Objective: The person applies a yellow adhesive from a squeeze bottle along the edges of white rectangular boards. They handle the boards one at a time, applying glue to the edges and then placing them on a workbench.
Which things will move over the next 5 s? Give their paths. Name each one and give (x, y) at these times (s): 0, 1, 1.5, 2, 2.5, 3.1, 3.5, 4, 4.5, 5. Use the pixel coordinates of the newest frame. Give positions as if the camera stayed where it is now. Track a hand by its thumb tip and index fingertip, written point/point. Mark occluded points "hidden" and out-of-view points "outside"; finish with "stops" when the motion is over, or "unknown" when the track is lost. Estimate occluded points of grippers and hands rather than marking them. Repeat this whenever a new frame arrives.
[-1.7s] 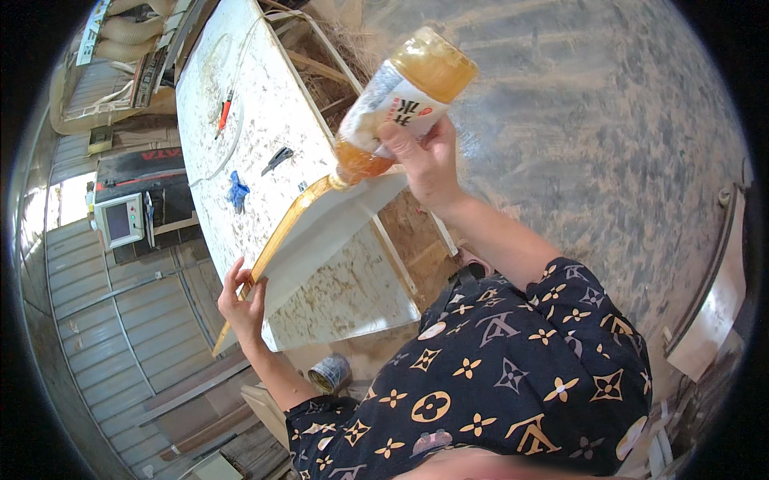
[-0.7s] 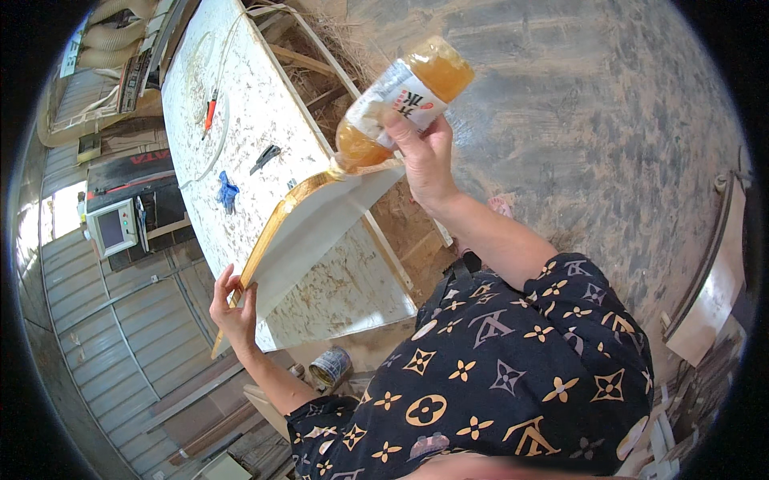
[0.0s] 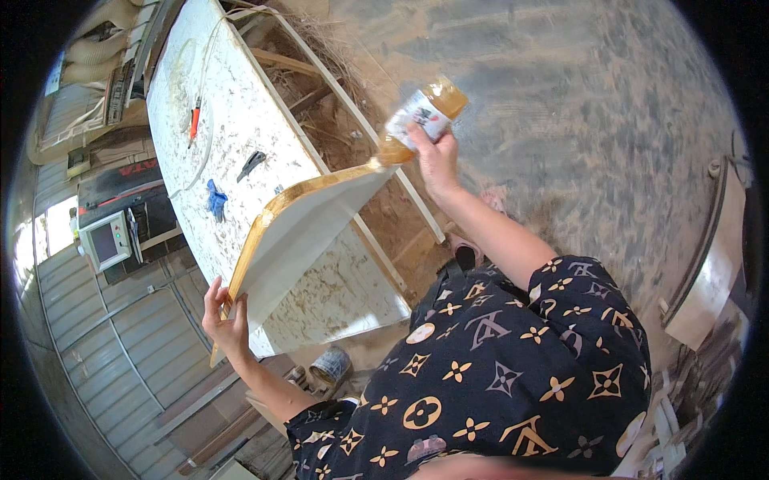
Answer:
squeeze bottle of yellow glue: (422, 120) (386, 109) (402, 123) (409, 121) (437, 113) (435, 123) (421, 121) (436, 127) (442, 129) (438, 123)
right hand: (408, 120)/(416, 115) (377, 129)/(380, 115) (395, 139)/(399, 125) (400, 132)/(407, 121) (424, 122)/(436, 112) (426, 121)/(433, 120) (415, 124)/(426, 121) (423, 125)/(435, 125) (433, 127)/(441, 128) (430, 125)/(437, 124)

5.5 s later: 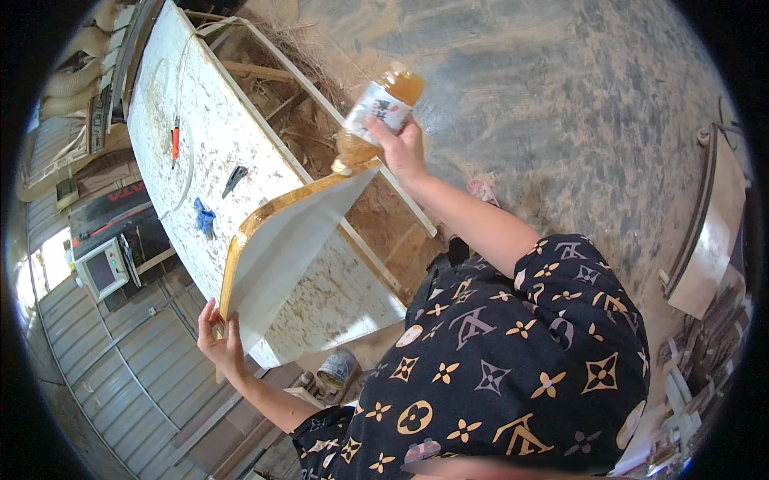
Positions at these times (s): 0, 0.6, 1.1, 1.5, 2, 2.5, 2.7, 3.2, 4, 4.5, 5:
squeeze bottle of yellow glue: (380, 116) (402, 117) (333, 99) (253, 118) (183, 310) (202, 372) (198, 364) (196, 367) (215, 396) (201, 383) (210, 398)
white board with rounded corner: (276, 250) (284, 250) (275, 275) (269, 304) (257, 336) (258, 338) (258, 338) (256, 341) (255, 357) stops
left hand: (233, 312)/(212, 299) (236, 314)/(214, 302) (242, 314)/(208, 309) (249, 324)/(233, 364) (249, 331)/(246, 348) (251, 327)/(243, 347) (251, 323)/(244, 344) (251, 326)/(246, 343) (250, 330)/(240, 355) stops
right hand: (372, 124)/(378, 112) (386, 116)/(396, 112) (324, 108)/(333, 87) (268, 152)/(259, 115) (221, 326)/(196, 307) (223, 376)/(197, 366) (228, 373)/(199, 361) (223, 373)/(200, 364) (228, 396)/(211, 393) (218, 385)/(202, 382) (222, 400)/(205, 393)

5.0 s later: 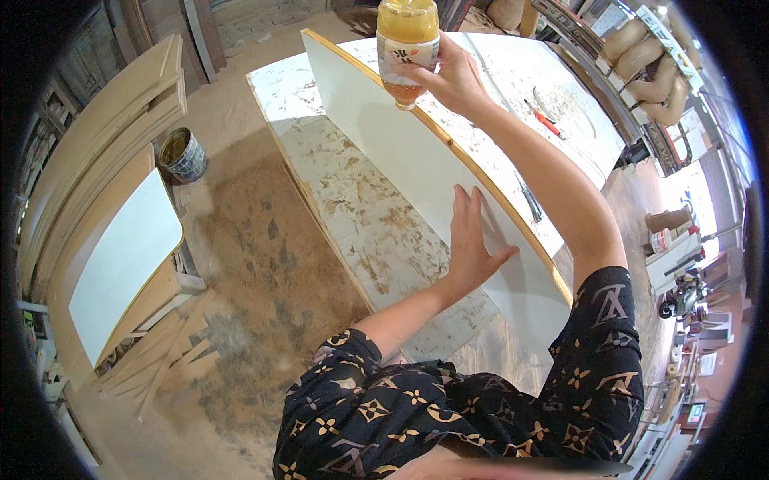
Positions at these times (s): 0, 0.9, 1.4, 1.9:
squeeze bottle of yellow glue: (407, 48) (346, 12) (360, 20) outside
white board with rounded corner: (430, 186) (405, 156) (412, 153) (383, 132)
right hand: (396, 72)/(413, 41) (335, 31)/(356, 9) (346, 38)/(361, 13) (288, 7)/outside

